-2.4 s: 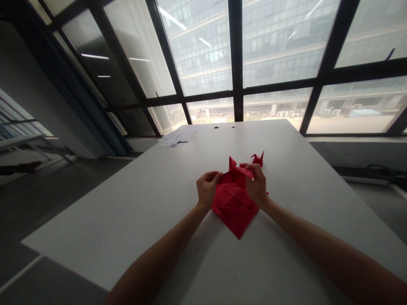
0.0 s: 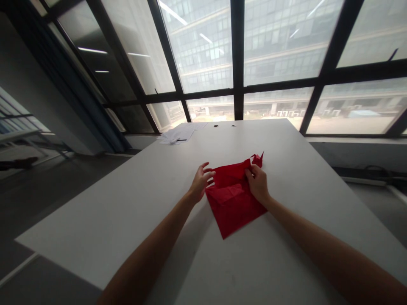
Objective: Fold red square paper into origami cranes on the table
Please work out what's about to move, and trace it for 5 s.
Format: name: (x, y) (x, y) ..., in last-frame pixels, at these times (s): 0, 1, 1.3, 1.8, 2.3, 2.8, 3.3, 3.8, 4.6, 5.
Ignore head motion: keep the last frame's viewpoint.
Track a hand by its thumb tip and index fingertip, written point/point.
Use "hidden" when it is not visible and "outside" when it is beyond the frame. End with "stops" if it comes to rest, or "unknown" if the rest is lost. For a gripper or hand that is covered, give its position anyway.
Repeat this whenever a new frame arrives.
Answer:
creased red paper sheet: (229, 180) (224, 182) (224, 182) (230, 180) (227, 175) (227, 176) (230, 175) (233, 171) (250, 151) (223, 195)
left hand: (215, 172)/(210, 163) (218, 173)/(216, 173) (214, 172)/(213, 171) (225, 176)/(225, 183) (236, 194)/(231, 193) (241, 195)/(230, 197) (224, 186)/(225, 189) (221, 182)/(225, 184) (218, 185)/(221, 184) (192, 172)/(198, 166)
right hand: (247, 169)/(245, 172) (236, 179)/(235, 176) (239, 176)/(237, 175) (245, 173)/(244, 175) (246, 172)/(245, 174) (247, 172)/(246, 174) (245, 172)/(245, 173) (248, 170)/(248, 172) (252, 160)/(248, 159) (239, 204)/(229, 207)

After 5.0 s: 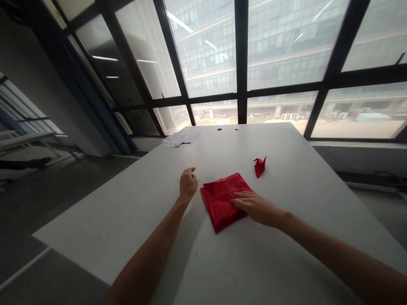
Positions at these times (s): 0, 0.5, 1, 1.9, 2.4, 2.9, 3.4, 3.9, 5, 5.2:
creased red paper sheet: (226, 198) (229, 205) (233, 204) (226, 195) (223, 200) (221, 208) (219, 217) (225, 208) (210, 208) (209, 215)
left hand: (196, 175)/(202, 169) (231, 192)/(232, 180) (233, 193)/(231, 178) (224, 212)/(225, 193) (201, 224)/(202, 206) (202, 216)/(199, 202) (223, 197)/(227, 187) (223, 198)/(225, 185) (231, 182)/(237, 182) (226, 181)/(230, 180)
right hand: (242, 208)/(232, 210) (239, 226)/(232, 217) (244, 158)/(234, 162) (225, 212)/(230, 193) (224, 212)/(229, 192) unknown

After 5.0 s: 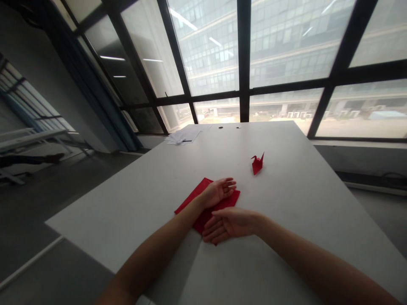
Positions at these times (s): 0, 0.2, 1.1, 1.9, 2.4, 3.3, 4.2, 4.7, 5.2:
red origami crane paper: (257, 165) (257, 165) (243, 176) (243, 170) (242, 166) (252, 166) (239, 168) (247, 171) (244, 172)
left hand: (226, 179)/(232, 179) (221, 178)/(225, 176) (241, 169)/(241, 169) (238, 167)/(238, 165) (236, 166)/(236, 163) (241, 170)/(242, 170) (238, 167)/(239, 168) (244, 174)/(246, 165) (243, 170)/(243, 167)
right hand: (212, 213)/(206, 229) (222, 193)/(213, 197) (249, 167)/(248, 169) (250, 167)/(248, 168) (251, 165)/(252, 167) (257, 165)/(258, 162) (244, 173)/(243, 171) (252, 164)/(249, 166) (248, 165)/(245, 166)

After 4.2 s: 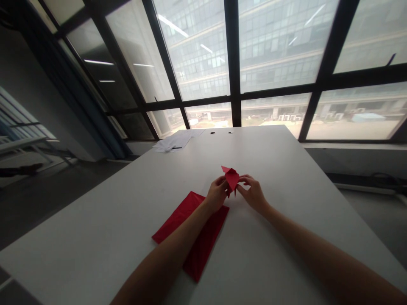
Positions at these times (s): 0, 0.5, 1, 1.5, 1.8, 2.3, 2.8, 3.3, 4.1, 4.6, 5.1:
red origami crane paper: (231, 179) (240, 182) (237, 183) (240, 179) (239, 182) (239, 183) (235, 182) (236, 177) (240, 183) (230, 179) (233, 181)
left hand: (230, 178)/(231, 178) (237, 186)/(239, 175) (235, 182)/(235, 178) (239, 185)/(237, 181) (234, 180)/(234, 178) (234, 184)/(236, 182) (231, 182)/(230, 184) (232, 177)/(228, 180) (232, 182)/(226, 174) (232, 183)/(233, 179) (233, 181)/(235, 181)
right hand: (237, 185)/(236, 182) (244, 174)/(242, 176) (240, 176)/(238, 176) (243, 175)/(241, 177) (244, 174)/(243, 179) (244, 176)/(244, 182) (235, 183)/(240, 185) (245, 173)/(243, 181) (247, 177)/(249, 181) (241, 178)/(241, 173) (242, 179)/(239, 180)

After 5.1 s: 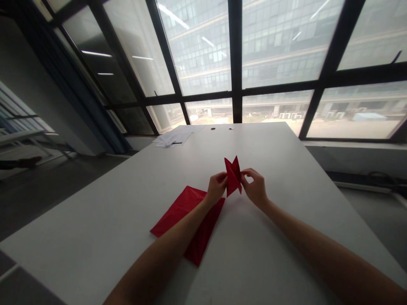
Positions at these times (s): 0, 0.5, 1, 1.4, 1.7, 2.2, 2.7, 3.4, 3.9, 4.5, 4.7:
red origami crane paper: (233, 176) (236, 173) (238, 174) (231, 175) (226, 177) (231, 181) (231, 183) (238, 176) (244, 165) (246, 169) (246, 169)
left hand: (233, 176)/(235, 176) (231, 173)/(230, 175) (228, 172)/(227, 174) (223, 172)/(222, 175) (215, 170)/(215, 172) (225, 173)/(226, 172) (224, 171)/(226, 173) (224, 170)/(223, 165) (232, 176)/(234, 177) (236, 183)/(240, 175) (238, 186)/(242, 187)
right hand: (242, 174)/(239, 175) (242, 172)/(244, 169) (246, 170)/(246, 172) (238, 177)/(238, 167) (236, 181)/(238, 181) (242, 187)/(236, 188) (246, 175)/(243, 174) (252, 169)/(252, 169) (261, 163)/(260, 165) (260, 166)/(260, 168) (261, 166)/(263, 169)

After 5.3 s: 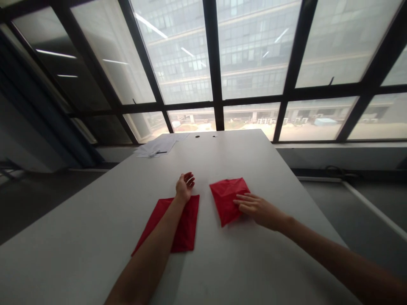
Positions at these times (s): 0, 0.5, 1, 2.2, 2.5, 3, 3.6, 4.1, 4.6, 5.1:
red origami crane paper: (229, 199) (234, 212) (234, 205) (237, 200) (234, 199) (245, 190) (245, 188) (239, 193) stops
left hand: (185, 170)/(194, 173) (244, 207)/(243, 194) (243, 204)/(236, 182) (218, 175)/(225, 175) (217, 174)/(225, 175) (219, 178)/(227, 178) (214, 176)/(218, 174) (235, 194)/(237, 184) stops
right hand: (247, 209)/(234, 211) (241, 227)/(241, 230) (246, 177)/(239, 180) (255, 168)/(252, 165) (239, 183)/(232, 184) (253, 186)/(248, 181) (255, 187)/(249, 182) (258, 181)/(251, 180) (252, 171)/(246, 169) (259, 182)/(249, 184)

